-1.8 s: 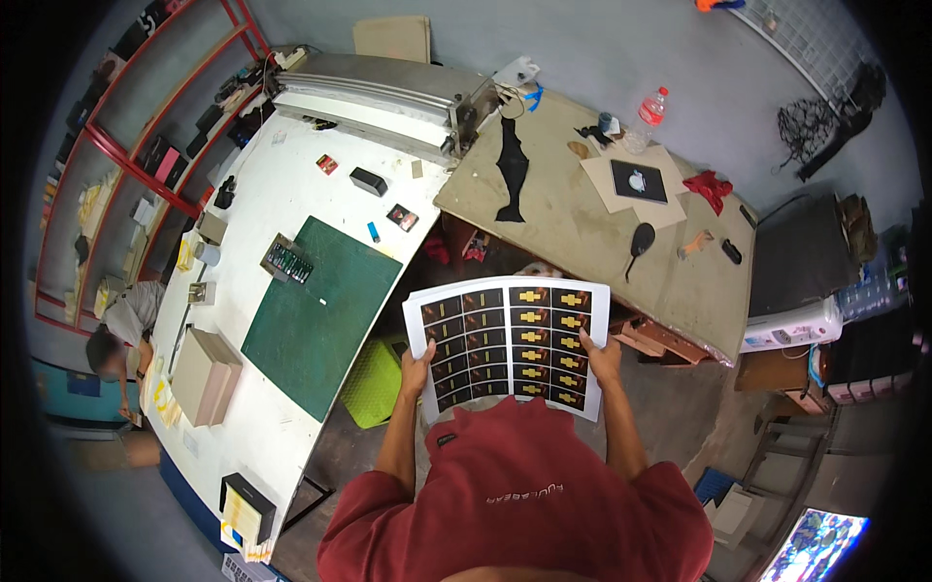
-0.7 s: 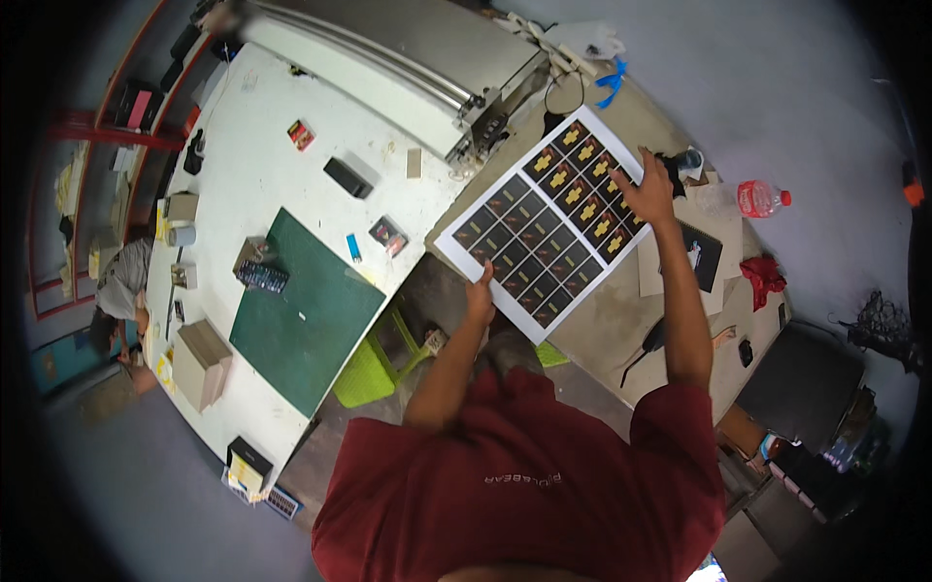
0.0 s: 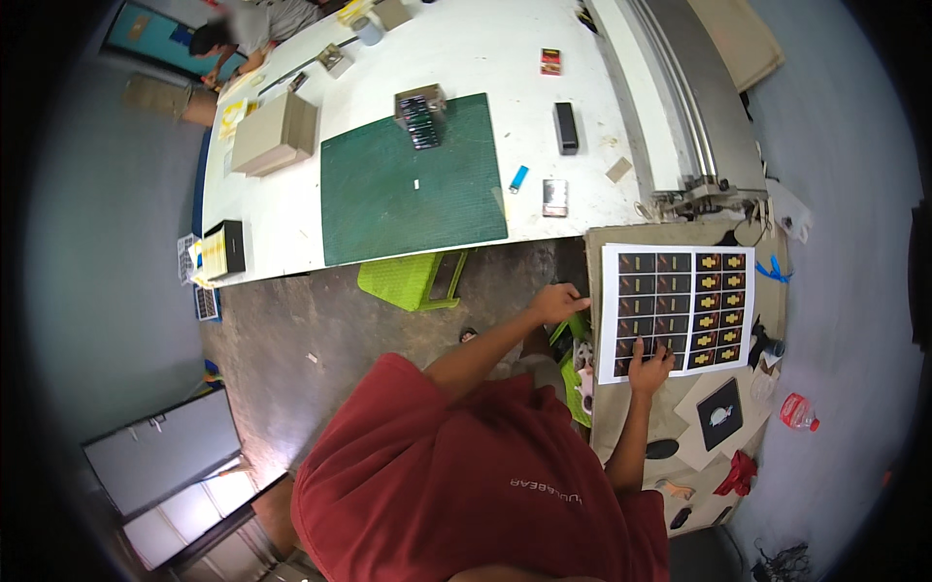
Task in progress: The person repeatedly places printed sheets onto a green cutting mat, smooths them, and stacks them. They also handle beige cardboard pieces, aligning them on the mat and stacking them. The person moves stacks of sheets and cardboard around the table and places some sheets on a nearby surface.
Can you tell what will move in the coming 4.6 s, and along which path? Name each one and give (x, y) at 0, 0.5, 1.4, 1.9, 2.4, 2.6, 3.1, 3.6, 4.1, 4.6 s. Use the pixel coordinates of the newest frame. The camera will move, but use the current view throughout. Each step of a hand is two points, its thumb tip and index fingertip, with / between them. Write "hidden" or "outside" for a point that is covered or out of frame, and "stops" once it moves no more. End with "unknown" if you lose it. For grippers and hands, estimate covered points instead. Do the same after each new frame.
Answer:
stack of printed sheets: (680, 310) (676, 317) (699, 317) stops
black smartphone: (419, 122) (419, 122) (425, 120) (442, 105) (466, 85) (469, 81) (489, 87) stops
small open grey box: (418, 99) (418, 99) (418, 99) (437, 80) (461, 64) (466, 60) (482, 74) stops
left hand: (588, 303)/(574, 301) (363, 400)/(362, 406) (352, 185)/(348, 186) (402, 78)/(403, 75) (427, 56)/(428, 56) (430, 54)/(431, 51) (363, 228)/(359, 222) (353, 351)/(356, 352) (396, 465)/(396, 460) (326, 399)/(333, 400)
right hand: (640, 342)/(660, 344) (542, 341)/(571, 338) (398, 125)/(428, 110) (416, 97)/(441, 85) (439, 79)/(464, 66) (441, 74)/(469, 61) (433, 146)/(452, 122) (396, 280)/(404, 253) (377, 361)/(390, 338) (351, 343)/(367, 334)

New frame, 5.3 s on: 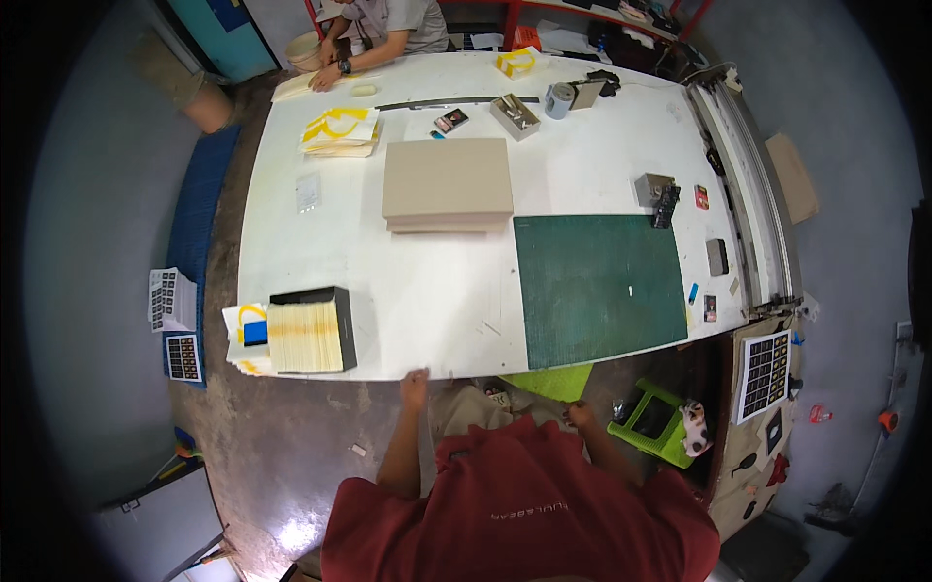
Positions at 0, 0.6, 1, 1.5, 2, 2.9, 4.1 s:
stack of beige cardboard: (447, 179) (443, 167) (443, 159) (439, 161) (436, 224) (444, 286) (439, 328)
stack of beige cardboard: (447, 226) (445, 240) (449, 232) (444, 235) (445, 270) (447, 319) (459, 297)
left hand: (422, 371)/(422, 373) (372, 176)/(387, 183) (384, 146)/(394, 160) (392, 149)/(394, 160) (385, 222)/(388, 223) (386, 260)/(393, 269) (361, 304)/(373, 299)
right hand: (560, 402)/(565, 406) (494, 209)/(497, 208) (501, 156)/(503, 167) (476, 153)/(484, 172) (478, 215)/(488, 227) (483, 237)/(485, 247) (472, 281)/(490, 262)

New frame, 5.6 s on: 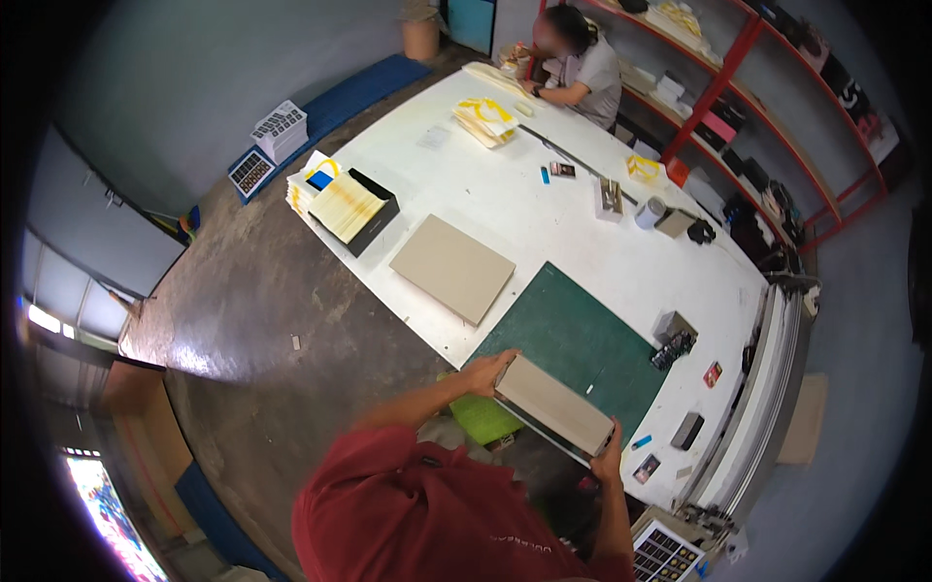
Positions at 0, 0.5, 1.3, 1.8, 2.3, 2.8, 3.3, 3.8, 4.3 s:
stack of beige cardboard: (553, 407) (544, 401) (549, 384) (542, 380) (545, 379) (558, 365) (564, 354) (572, 348) (566, 353)
left hand: (503, 398)/(517, 350) (504, 391)/(521, 344) (531, 360)/(556, 321) (538, 304)/(541, 315) (552, 305)/(554, 316) (563, 294)/(566, 308) (568, 282)/(576, 299) (576, 280)/(581, 297) (559, 339)/(572, 298)
right hand: (578, 445)/(612, 412) (587, 450)/(612, 408) (609, 426)/(638, 389) (644, 395)/(620, 386) (644, 389)/(619, 379) (652, 380)/(626, 370) (654, 373)/(630, 361) (662, 369)/(635, 358) (623, 392)/(638, 362)

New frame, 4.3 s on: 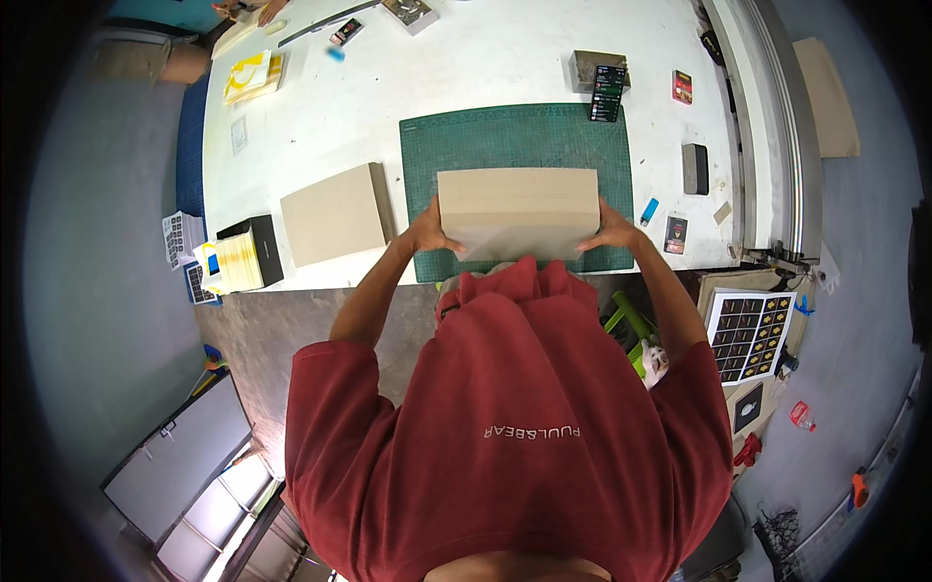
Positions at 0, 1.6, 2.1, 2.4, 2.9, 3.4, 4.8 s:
stack of beige cardboard: (518, 212) (487, 65) (491, 77) (489, 78) (486, 85) stops
stack of beige cardboard: (336, 214) (336, 214) (336, 214) (336, 214) (336, 214) (331, 224) (431, 287)
left hand: (464, 253)/(451, 191) (439, 35)/(433, 47) (438, 45)/(431, 61) (427, 67)/(418, 83) (446, 255)/(433, 255) (281, 235)/(280, 239) (380, 307)/(382, 284)
right hand: (580, 249)/(583, 190) (522, 25)/(532, 27) (523, 44)/(541, 46) (530, 58)/(555, 68) (507, 242)/(521, 235) (340, 217)/(370, 210) (468, 317)/(483, 275)

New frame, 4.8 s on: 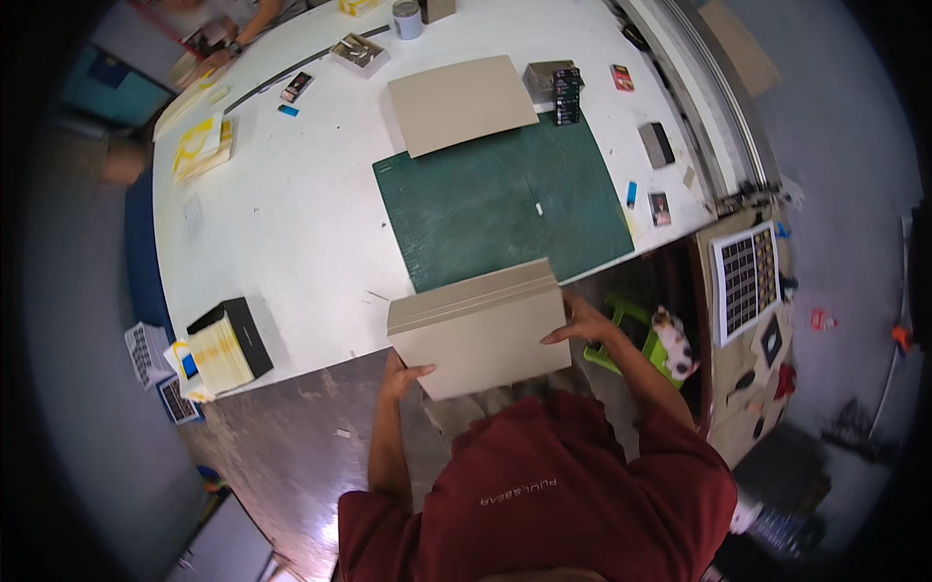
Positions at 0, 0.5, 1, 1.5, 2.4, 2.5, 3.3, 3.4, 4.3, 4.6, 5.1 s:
stack of beige cardboard: (479, 330) (561, 223) (546, 200) (541, 183) (515, 121) (504, 105) (501, 85) (500, 89) (515, 107) (515, 83) (515, 83)
lime green plastic stool: (503, 340) (503, 340) (503, 340) (503, 340) (503, 340) hidden hidden hidden (539, 325) (556, 313) (584, 308)
left hand: (432, 366)/(424, 340) (522, 250)/(492, 214) (497, 243)/(473, 224) (499, 210)/(487, 205) (463, 103)/(445, 119) (450, 83)/(431, 99) (446, 71)/(420, 82) (447, 70)/(420, 77) (437, 98)/(426, 90) (443, 179)/(426, 175) (462, 206)/(433, 210)
right hand: (547, 341)/(541, 295) (606, 225)/(605, 183) (592, 214)/(589, 190) (586, 192)/(584, 178) (552, 89)/(554, 93) (538, 70)/(543, 74) (577, 89)/(596, 84) (601, 131)/(617, 123) (533, 286)/(532, 271) (563, 278)/(560, 263) (572, 276)/(567, 261)

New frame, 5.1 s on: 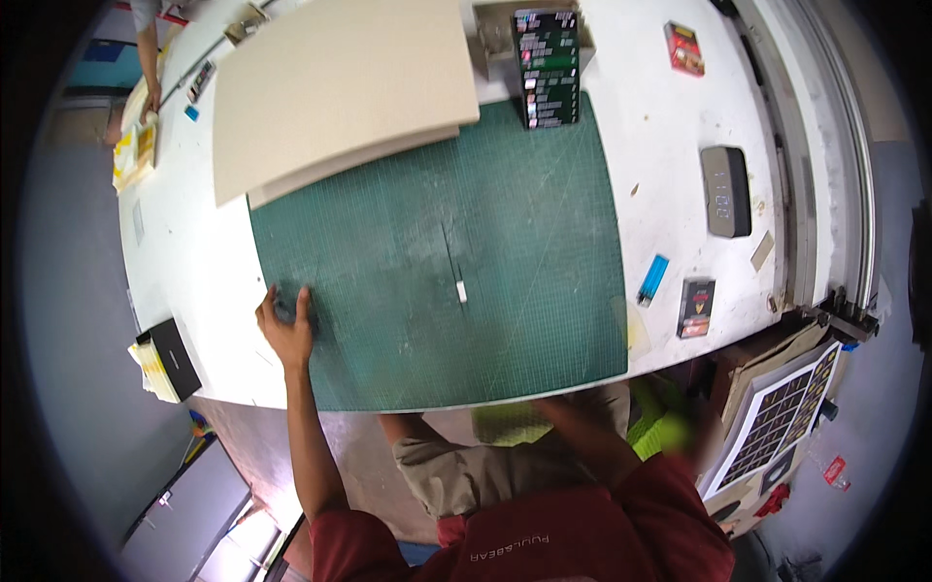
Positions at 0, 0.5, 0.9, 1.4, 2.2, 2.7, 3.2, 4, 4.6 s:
black smartphone: (549, 68) (549, 68) (549, 68) (549, 68) (549, 68) (549, 68) (549, 68) (526, 61) (503, 84)
lime green plastic stool: (510, 422) (511, 411) (512, 403) (513, 392) (513, 392) hidden hidden hidden hidden
left hand: (303, 295)/(273, 294) (294, 301)/(268, 309) (303, 293)/(272, 301) (299, 300)/(265, 294) (292, 302)/(272, 296) (292, 307)/(270, 305) (304, 317)/(284, 313) (304, 308)/(287, 304) (299, 308)/(282, 303)
right hand: (493, 390)/(498, 360) (508, 394)/(511, 362) (521, 401)/(525, 369) (602, 425)/(619, 412) (595, 376)/(625, 350) (601, 378)/(629, 355) (602, 368)/(636, 349) (497, 102)/(560, 74) (552, 249)/(622, 211)

